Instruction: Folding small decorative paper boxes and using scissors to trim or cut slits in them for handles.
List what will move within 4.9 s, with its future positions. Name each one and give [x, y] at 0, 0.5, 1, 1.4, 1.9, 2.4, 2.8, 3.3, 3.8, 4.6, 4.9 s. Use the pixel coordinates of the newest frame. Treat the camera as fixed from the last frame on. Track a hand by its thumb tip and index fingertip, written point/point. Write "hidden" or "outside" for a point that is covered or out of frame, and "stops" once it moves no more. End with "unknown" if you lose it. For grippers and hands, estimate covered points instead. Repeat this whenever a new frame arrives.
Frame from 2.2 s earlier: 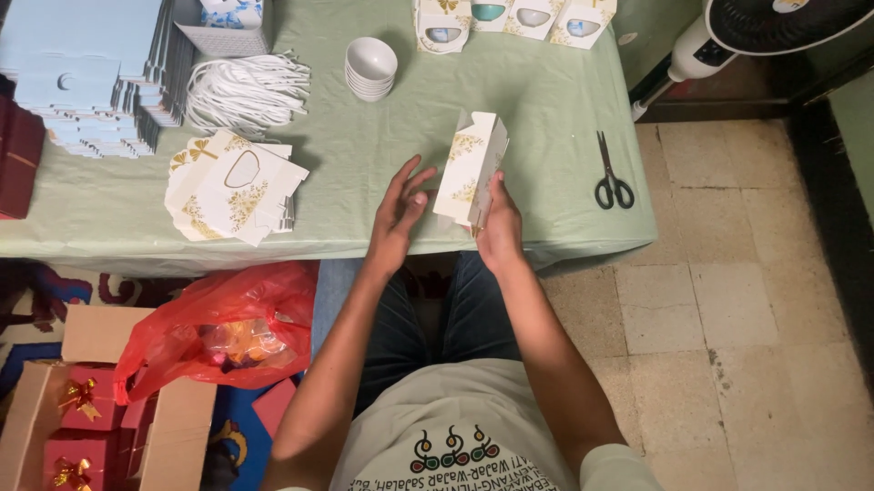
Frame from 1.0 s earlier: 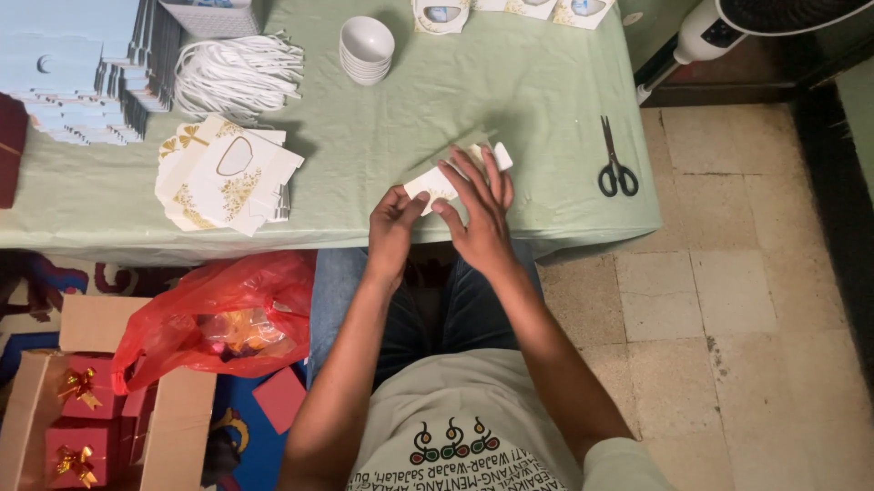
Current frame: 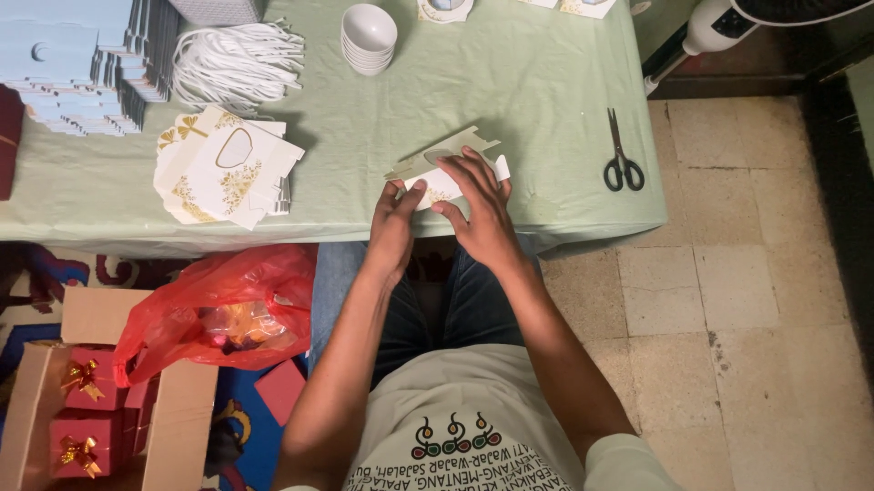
black-handled scissors: [620, 154] [620, 154] [620, 154] [620, 154] [620, 154] [620, 154] [620, 154] [618, 152] [602, 166] stops
left hand: [426, 176]/[419, 182] [425, 175]/[425, 175] [431, 188]/[420, 182] [423, 193]/[414, 189] [428, 189]/[427, 185] [428, 186]/[420, 187] [426, 193]/[422, 202] [424, 191]/[427, 193] [415, 184]/[415, 187] [447, 181]/[437, 157] [572, 186]/[567, 173]
right hand: [430, 206]/[437, 160] [427, 207]/[436, 162] [426, 209]/[434, 171] [424, 214]/[427, 181] [425, 213]/[435, 190] [425, 210]/[436, 192] [550, 167]/[566, 153] [599, 169]/[617, 162] [600, 181]/[611, 171] [604, 190]/[613, 187] [599, 193]/[607, 189]

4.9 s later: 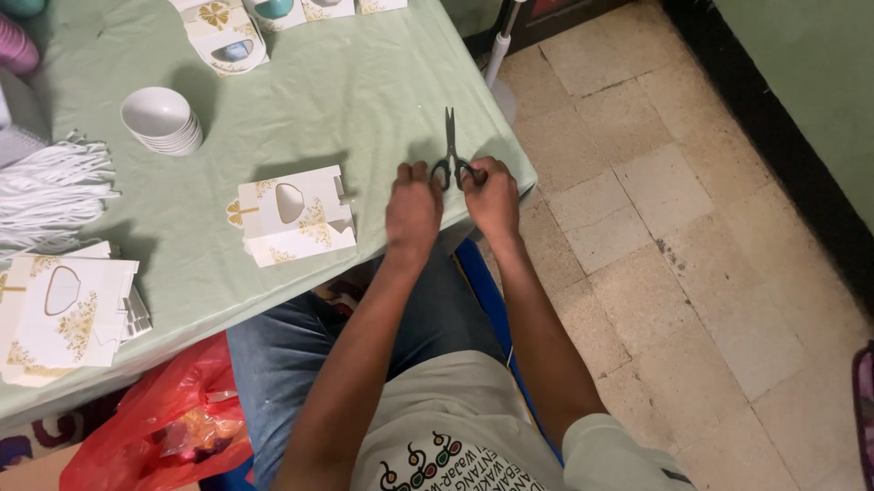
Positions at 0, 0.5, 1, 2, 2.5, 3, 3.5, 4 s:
white and gold paper box: [295, 215] [295, 215] [295, 215] [319, 227] [304, 230] [309, 221] [301, 221] [300, 222]
black-handled scissors: [452, 153] [444, 167] [365, 248] [318, 310] [322, 326] [314, 335] stops
left hand: [436, 179]/[427, 168] [426, 187]/[422, 183] [351, 273]/[348, 270] [296, 265]/[287, 259] [289, 276]/[298, 279] [295, 285]/[300, 271] [295, 286]/[300, 278] [294, 286]/[298, 280]
right hand: [465, 174]/[473, 168] [465, 191]/[466, 184] [379, 245]/[382, 243] [336, 302]/[332, 297] [336, 312]/[336, 306] [328, 320]/[329, 317] stops

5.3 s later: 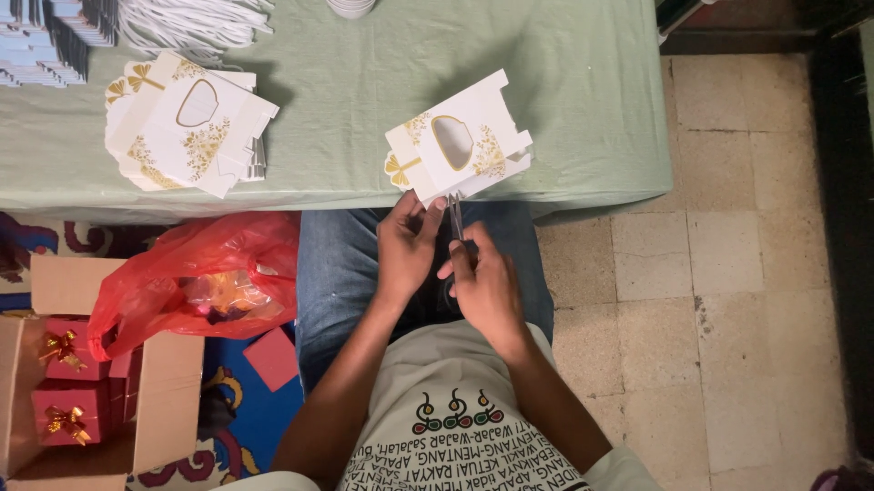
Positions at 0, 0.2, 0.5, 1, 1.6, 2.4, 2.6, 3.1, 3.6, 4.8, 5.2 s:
white and gold paper box: [456, 139] [458, 141] [461, 142] [451, 138] [450, 142] [448, 149] [457, 158] [449, 157] [440, 153] [454, 148] [454, 148]
left hand: [441, 205]/[444, 200] [438, 207]/[440, 204] [444, 199]/[448, 198] [440, 204]/[446, 205] [434, 203]/[439, 203] [429, 203]/[436, 210] [433, 206]/[439, 214] [433, 205]/[440, 208] [421, 200]/[426, 200] [430, 201]/[436, 195] [430, 203]/[435, 196]
right hand: [457, 246]/[453, 245] [460, 246]/[454, 248] [456, 247]/[452, 244] [452, 238]/[439, 249] [455, 233]/[442, 249] [457, 244]/[460, 253] [455, 242]/[458, 259] [482, 225]/[466, 220] [471, 225]/[455, 220] [462, 239]/[454, 237] [461, 241]/[452, 238]

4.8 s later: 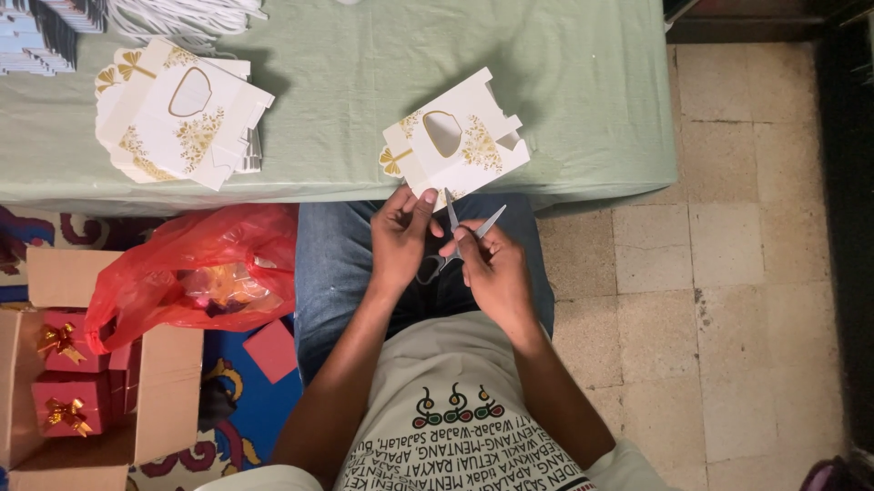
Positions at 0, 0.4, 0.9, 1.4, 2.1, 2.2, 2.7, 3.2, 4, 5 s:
white and gold paper box: [455, 139] [454, 139] [456, 137] [471, 150] [466, 167] [468, 172] [467, 174] [457, 171] [441, 179] [403, 110]
black-handled scissors: [460, 245] [461, 246] [461, 249] [464, 241] [514, 231] [513, 229] [493, 231] [490, 229] [511, 223] [562, 166]
left hand: [430, 194]/[437, 187] [430, 196]/[435, 188] [432, 196]/[439, 192] [438, 202]/[447, 206] [415, 200]/[435, 192] [419, 205]/[436, 201] [418, 211]/[437, 198] [415, 209]/[409, 214] [431, 203]/[413, 156] [396, 107]/[374, 81]
right hand: [463, 233]/[454, 230] [461, 234]/[453, 231] [462, 234]/[452, 234] [467, 235]/[455, 245] [509, 222]/[517, 206] [509, 220]/[525, 200] [459, 231]/[499, 200] [464, 222]/[497, 198] [521, 199]/[518, 198] [584, 147]/[565, 128]

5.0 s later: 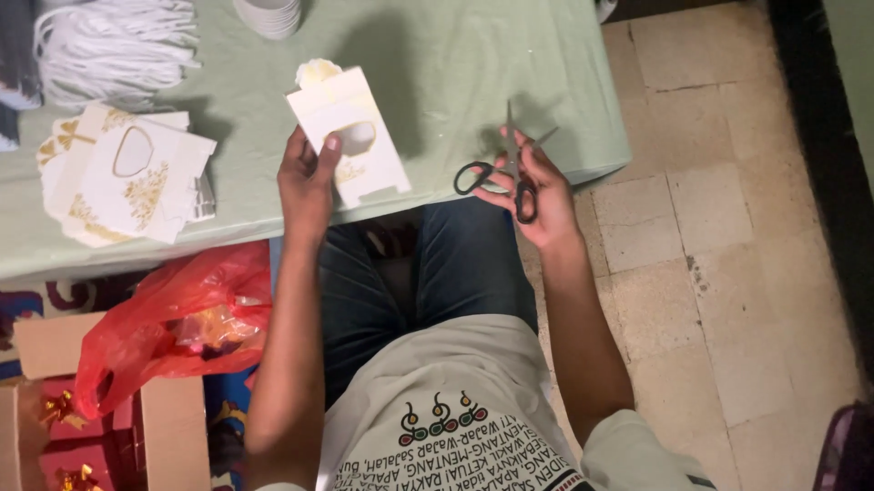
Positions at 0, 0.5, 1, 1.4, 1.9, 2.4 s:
white and gold paper box: [347, 136] [367, 122] stops
black-handled scissors: [511, 166] [491, 153] [497, 151] [516, 129] [551, 117] [541, 116]
left hand: [335, 136]/[312, 113] [349, 110]/[293, 90] [474, 161]/[473, 162] [494, 142]/[493, 143] [535, 136]/[533, 134] [529, 146]/[518, 121]
right hand: [526, 145]/[507, 128] [498, 147]/[490, 131] [502, 145]/[494, 128] [549, 148]/[532, 163] [577, 135]/[569, 138] [568, 131]/[565, 131]

